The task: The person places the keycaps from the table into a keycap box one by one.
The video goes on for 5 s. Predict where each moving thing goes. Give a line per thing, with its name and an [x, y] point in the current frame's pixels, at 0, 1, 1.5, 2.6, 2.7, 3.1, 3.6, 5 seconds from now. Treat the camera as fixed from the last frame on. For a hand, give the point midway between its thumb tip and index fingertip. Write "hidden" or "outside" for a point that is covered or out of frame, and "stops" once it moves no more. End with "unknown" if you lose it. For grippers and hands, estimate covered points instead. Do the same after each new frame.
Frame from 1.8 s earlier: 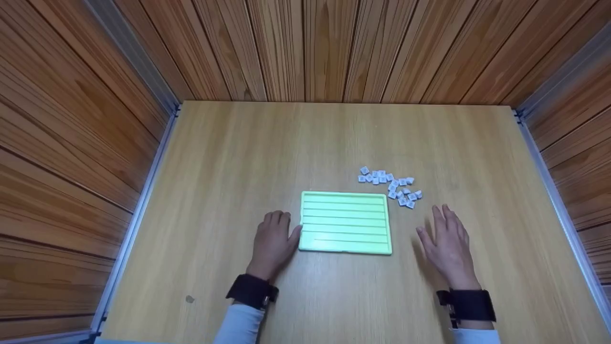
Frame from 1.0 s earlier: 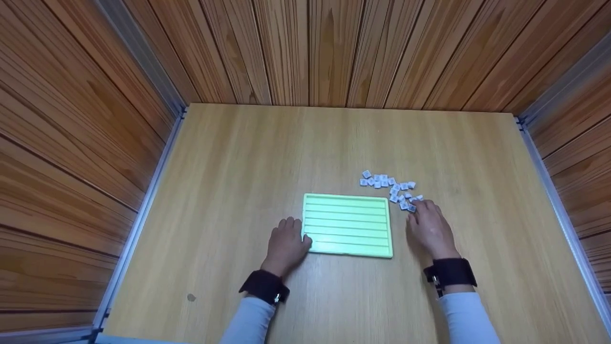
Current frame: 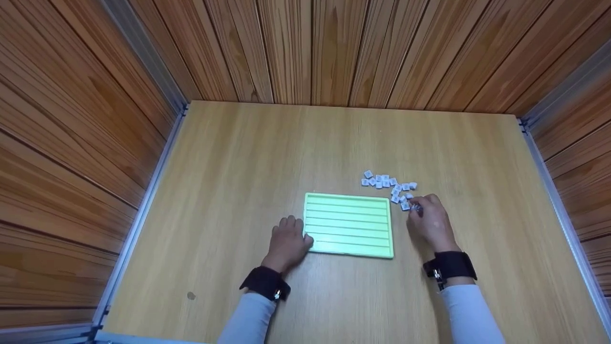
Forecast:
small white keycap: [416, 207] [403, 206] [385, 203] [320, 199] [316, 198] hidden hidden [311, 199]
right hand: [417, 206] [405, 207] [384, 202] [324, 199] [321, 199] [315, 199] [313, 200] [382, 198]

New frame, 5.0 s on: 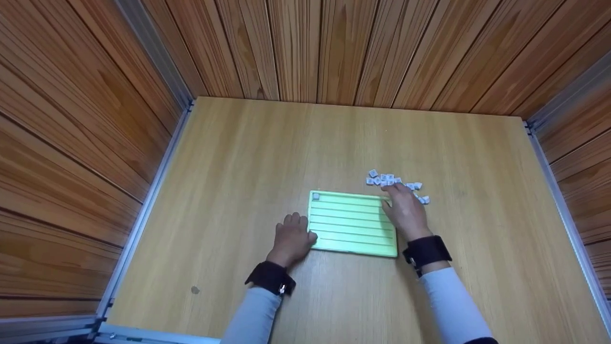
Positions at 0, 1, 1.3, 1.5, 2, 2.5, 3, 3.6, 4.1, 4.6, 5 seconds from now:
small white keycap: [409, 206] [409, 206] [407, 206] [411, 206] [409, 202] [398, 200] [373, 195] [342, 195] [324, 196] stops
right hand: [386, 197] [410, 207] [410, 207] [412, 207] [412, 203] [399, 201] [374, 197] [344, 196] [329, 197] stops

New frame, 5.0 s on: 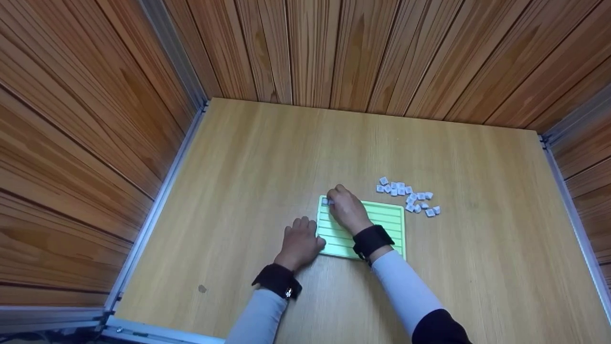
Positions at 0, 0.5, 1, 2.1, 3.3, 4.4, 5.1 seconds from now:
small white keycap: [437, 210] [437, 210] [437, 210] hidden [437, 210] [432, 204] [416, 203]
right hand: [334, 203] [339, 199] [359, 200] [421, 203] [440, 212] [434, 205] [418, 203]

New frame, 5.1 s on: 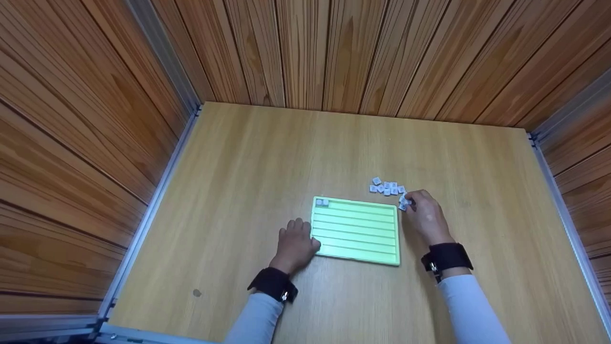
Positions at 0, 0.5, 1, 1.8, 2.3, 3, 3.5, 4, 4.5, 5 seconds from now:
small white keycap: [408, 202] [390, 200] [364, 200] [336, 204] stops
right hand: [411, 202] [391, 201] [365, 200] [339, 205] [336, 205] [335, 205] [342, 201] [368, 196] [405, 201] [422, 206]

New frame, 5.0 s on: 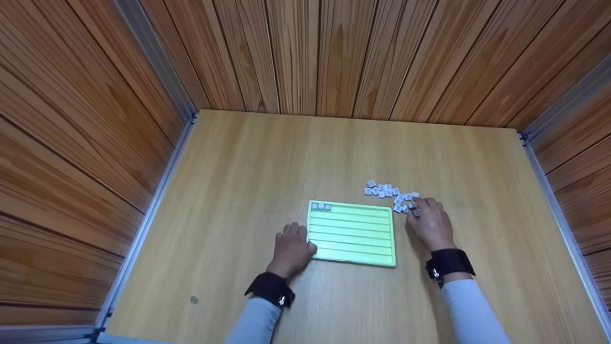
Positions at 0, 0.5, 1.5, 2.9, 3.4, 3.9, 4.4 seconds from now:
small white keycap: [416, 213] [417, 213] [423, 209] [383, 203] [355, 205] [339, 206] [334, 208]
right hand: [416, 207] [420, 210] [425, 208] [383, 203] [356, 207] [343, 209] [340, 210]

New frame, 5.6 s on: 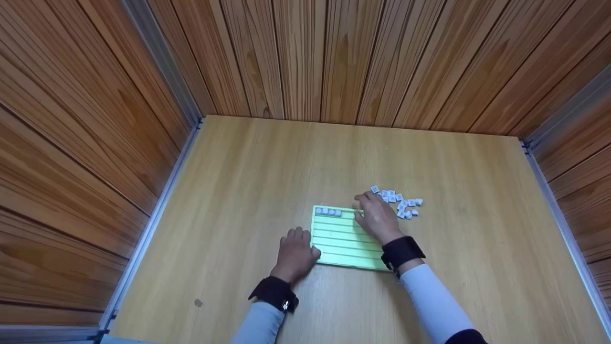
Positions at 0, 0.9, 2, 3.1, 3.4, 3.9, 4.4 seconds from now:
small white keycap: [419, 202] hidden [418, 200] [418, 199] [413, 197] [386, 203] [369, 208]
right hand: [360, 208] [411, 207] [422, 201] [420, 199] [413, 198] [388, 203] [371, 209]

